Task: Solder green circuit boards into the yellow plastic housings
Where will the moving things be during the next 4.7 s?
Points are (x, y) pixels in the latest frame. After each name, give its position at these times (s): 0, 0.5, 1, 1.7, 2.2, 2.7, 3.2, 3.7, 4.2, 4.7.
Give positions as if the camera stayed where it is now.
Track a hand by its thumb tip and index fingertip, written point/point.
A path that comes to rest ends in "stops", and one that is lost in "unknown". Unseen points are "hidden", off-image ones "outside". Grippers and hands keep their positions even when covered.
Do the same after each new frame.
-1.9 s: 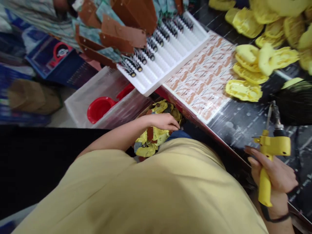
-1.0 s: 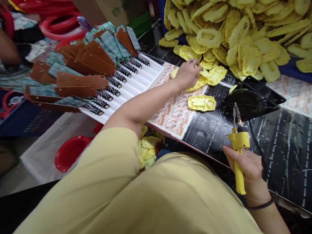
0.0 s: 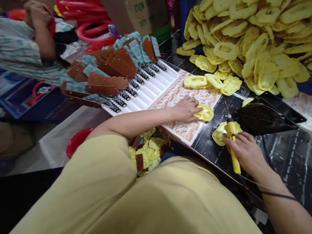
yellow soldering gun: (233, 132) (235, 142) (242, 147) (241, 147) (248, 132) (251, 126) (242, 145) (263, 168) (246, 180) (238, 177)
yellow plastic housing: (222, 134) (219, 144) (215, 148) (215, 148) (215, 148) (215, 148) (216, 147) stops
yellow plastic housing: (203, 114) (219, 124) stops
green circuit board with wires: hidden hidden hidden (139, 108) (198, 139) (201, 138) (195, 139) hidden hidden hidden
left hand: (201, 121)/(201, 111) (212, 130)/(217, 121) unknown
right hand: (227, 143)/(221, 141) (224, 154)/(221, 152) (224, 153)/(226, 150) (221, 153)/(222, 152) (215, 141)/(220, 141) (225, 136)/(226, 135) (220, 157)/(226, 152) (240, 173)/(241, 167) (237, 188)/(247, 188) (236, 185)/(242, 190)

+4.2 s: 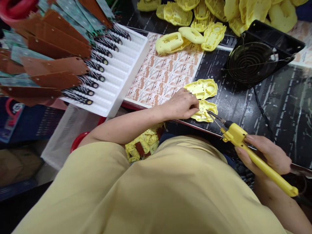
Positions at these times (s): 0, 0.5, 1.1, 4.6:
yellow soldering gun: (236, 136) (229, 135) (249, 135) (236, 86)
left hand: (195, 109)/(194, 113) (195, 109)/(194, 113) (195, 109)/(193, 113) (149, 77)/(146, 80)
right hand: (229, 146)/(238, 143) (227, 143)/(232, 145) (239, 145)/(244, 145) (220, 107)/(219, 101)

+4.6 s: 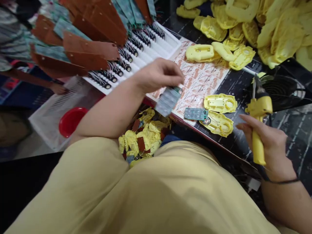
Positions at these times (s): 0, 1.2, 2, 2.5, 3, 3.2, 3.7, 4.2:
yellow soldering gun: (259, 109) (255, 136) (259, 134) (256, 134) (254, 132) (250, 131) (246, 131) hidden
yellow plastic housing: (220, 103) (225, 107) (225, 107) (225, 107) (224, 109) stops
left hand: (190, 84)/(177, 83) (219, 104)/(218, 106) (219, 104)/(218, 106) (218, 104)/(217, 106) (220, 103)/(221, 104) (220, 104)/(220, 105) (221, 105)/(219, 106) (223, 104)/(221, 104)
right hand: (238, 125)/(238, 118) (247, 144)/(270, 135) (246, 142)/(261, 138) (248, 142)/(265, 135) (248, 140)/(266, 132) (244, 138)/(251, 143) (241, 138)/(249, 143) unknown

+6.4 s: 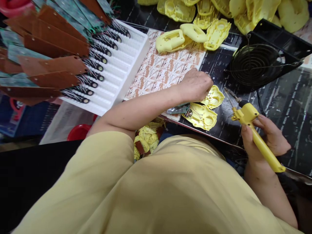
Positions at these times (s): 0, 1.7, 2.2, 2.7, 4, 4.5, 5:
yellow soldering gun: (246, 115) hidden hidden (251, 110) (218, 75) (253, 104) (230, 121)
yellow plastic housing: (213, 97) (136, 147) (148, 136) hidden hidden hidden hidden
yellow plastic housing: (170, 40) (170, 40) (170, 40) (187, 38) (175, 91) (170, 86) (182, 89)
yellow plastic housing: (194, 33) (194, 33) (194, 33) (199, 37) (209, 81) (216, 120) (209, 125)
left hand: (206, 92)/(209, 93) (127, 146)/(137, 139) (143, 138)/(151, 131) (188, 56)/(191, 30) (181, 76)/(185, 80) (163, 87)/(171, 85) (176, 86)/(178, 84)

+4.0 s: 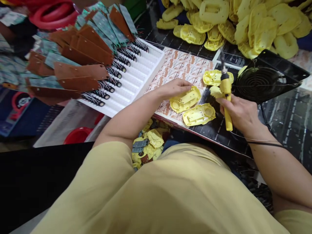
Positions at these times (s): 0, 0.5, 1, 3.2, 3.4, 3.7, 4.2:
yellow soldering gun: (226, 88) (260, 115) (238, 129) hidden (241, 118) (227, 112) (245, 100)
yellow plastic housing: (185, 99) (180, 96) (192, 99) (204, 98) stops
yellow plastic housing: (217, 93) (225, 128) (218, 132) hidden (221, 129) (217, 132) (216, 133)
left hand: (192, 87)/(194, 91) (174, 96)/(181, 94) (187, 95)/(187, 94) (170, 84)/(172, 83) (109, 73)/(116, 71) (110, 68)/(104, 70) (165, 77)/(167, 76)
right hand: (221, 102)/(217, 99) (240, 128)/(238, 121) (227, 143)/(224, 141) unknown

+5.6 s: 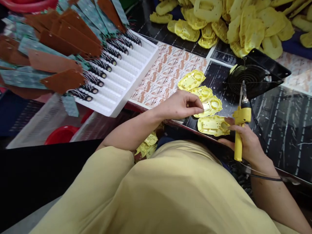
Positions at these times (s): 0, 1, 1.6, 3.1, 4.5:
yellow soldering gun: (241, 116) (270, 149) (247, 144) (247, 140) (250, 141)
left hand: (203, 113)/(201, 114) (205, 121)/(203, 124) stops
right hand: (218, 138)/(225, 129) (261, 169)/(283, 150) (247, 152)/(260, 146) (256, 152)/(253, 149) (249, 149)/(269, 141)

